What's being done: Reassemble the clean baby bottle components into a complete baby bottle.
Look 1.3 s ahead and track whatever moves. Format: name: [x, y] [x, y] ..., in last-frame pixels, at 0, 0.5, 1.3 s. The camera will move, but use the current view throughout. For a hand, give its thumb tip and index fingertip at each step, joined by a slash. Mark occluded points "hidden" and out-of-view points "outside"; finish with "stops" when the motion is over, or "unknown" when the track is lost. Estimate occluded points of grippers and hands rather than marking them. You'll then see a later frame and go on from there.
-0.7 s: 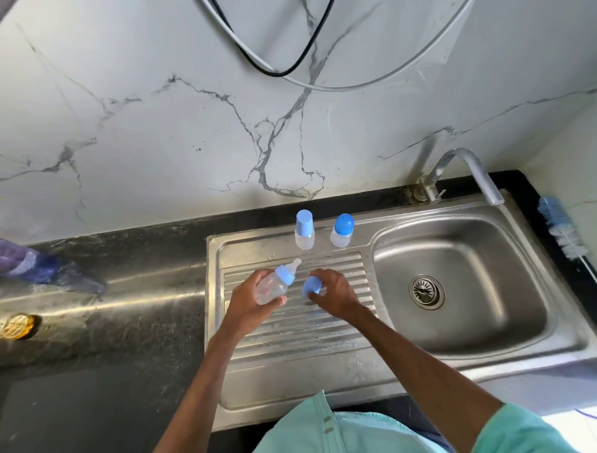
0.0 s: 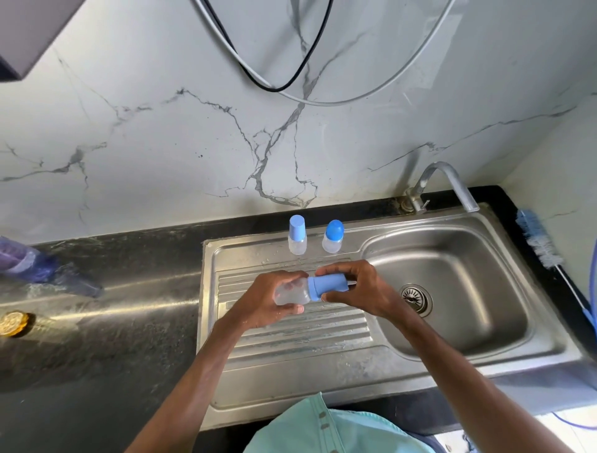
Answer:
light blue bottle cap: [331, 284] [335, 278] [320, 274]
left hand: [304, 310]/[306, 277] [311, 294]/[309, 264] [298, 298]/[292, 267]
right hand: [324, 297]/[319, 274] [322, 265]/[323, 277] [318, 257]/[323, 273]

